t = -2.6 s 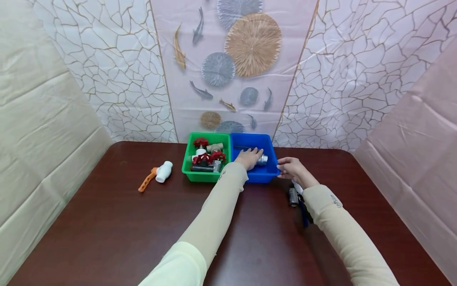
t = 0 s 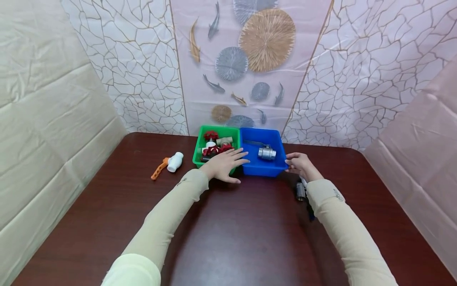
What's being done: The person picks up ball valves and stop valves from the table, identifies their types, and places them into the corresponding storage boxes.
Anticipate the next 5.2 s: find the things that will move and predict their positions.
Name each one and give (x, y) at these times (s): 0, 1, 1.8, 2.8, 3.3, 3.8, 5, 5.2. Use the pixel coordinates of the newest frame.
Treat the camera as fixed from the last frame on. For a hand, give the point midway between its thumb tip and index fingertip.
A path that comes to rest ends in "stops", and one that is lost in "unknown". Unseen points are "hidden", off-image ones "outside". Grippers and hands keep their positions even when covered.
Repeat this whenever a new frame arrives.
white ball valve with orange handle: (303, 182) (303, 182) (303, 182) (307, 182) (308, 181) (305, 166) (260, 139) (257, 139)
right hand: (289, 158) (290, 160) (300, 169) (308, 179) (309, 179) (306, 163) (264, 139) (260, 138)

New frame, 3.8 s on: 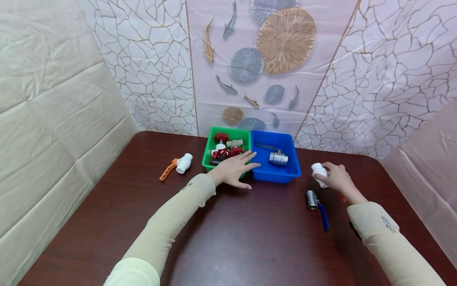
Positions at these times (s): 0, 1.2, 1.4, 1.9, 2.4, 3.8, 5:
white ball valve with orange handle: (321, 175) (274, 144) (270, 144) (263, 145) (261, 145) (260, 150) (263, 151)
right hand: (321, 170) (277, 143) (273, 142) (264, 146) (262, 146) (260, 150) (265, 150)

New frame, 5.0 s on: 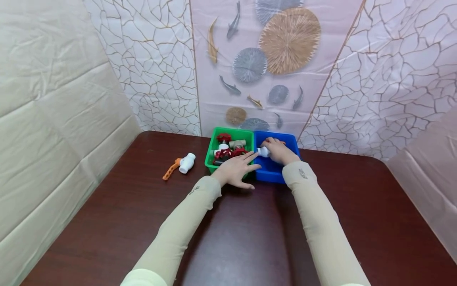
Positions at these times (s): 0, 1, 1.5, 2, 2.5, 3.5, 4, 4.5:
right hand: (268, 150) (299, 148) (307, 158) (308, 164) (304, 165) stops

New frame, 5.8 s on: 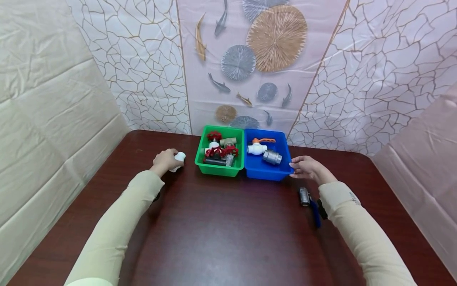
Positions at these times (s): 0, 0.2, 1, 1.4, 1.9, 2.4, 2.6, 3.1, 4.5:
white ball valve with orange handle: (177, 160) (175, 160) (179, 144) (194, 137) (228, 134) (255, 149) (262, 155) (271, 163) (275, 165)
left hand: (185, 157) (184, 156) (186, 143) (201, 139) (234, 135) (262, 148) (268, 156) (278, 163) (282, 164)

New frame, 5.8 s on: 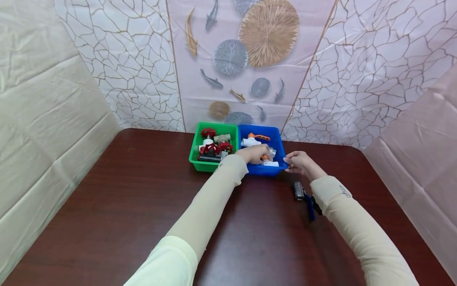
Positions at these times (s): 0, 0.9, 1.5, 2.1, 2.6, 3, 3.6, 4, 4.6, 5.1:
left hand: (274, 163) (276, 163) (276, 161) (270, 158) (258, 162) (248, 167) (244, 174) stops
right hand: (288, 159) (288, 159) (287, 160) (287, 160) (287, 160) (287, 160) (288, 160) (287, 159) (291, 169) (298, 180)

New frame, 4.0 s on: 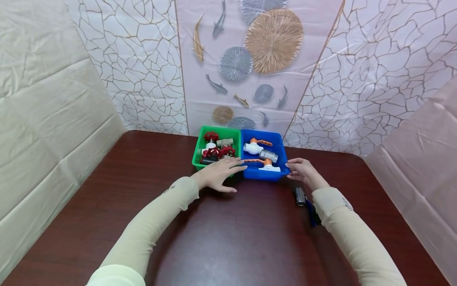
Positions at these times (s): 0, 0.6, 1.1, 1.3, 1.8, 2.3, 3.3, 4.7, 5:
metal ball valve with blue handle: (303, 199) (303, 199) (303, 199) (301, 198) (300, 197) (301, 197) (303, 176) (260, 154) (254, 162)
right hand: (289, 163) (293, 174) (299, 185) (303, 187) (302, 194) (302, 194) (303, 174) (260, 160) (255, 165)

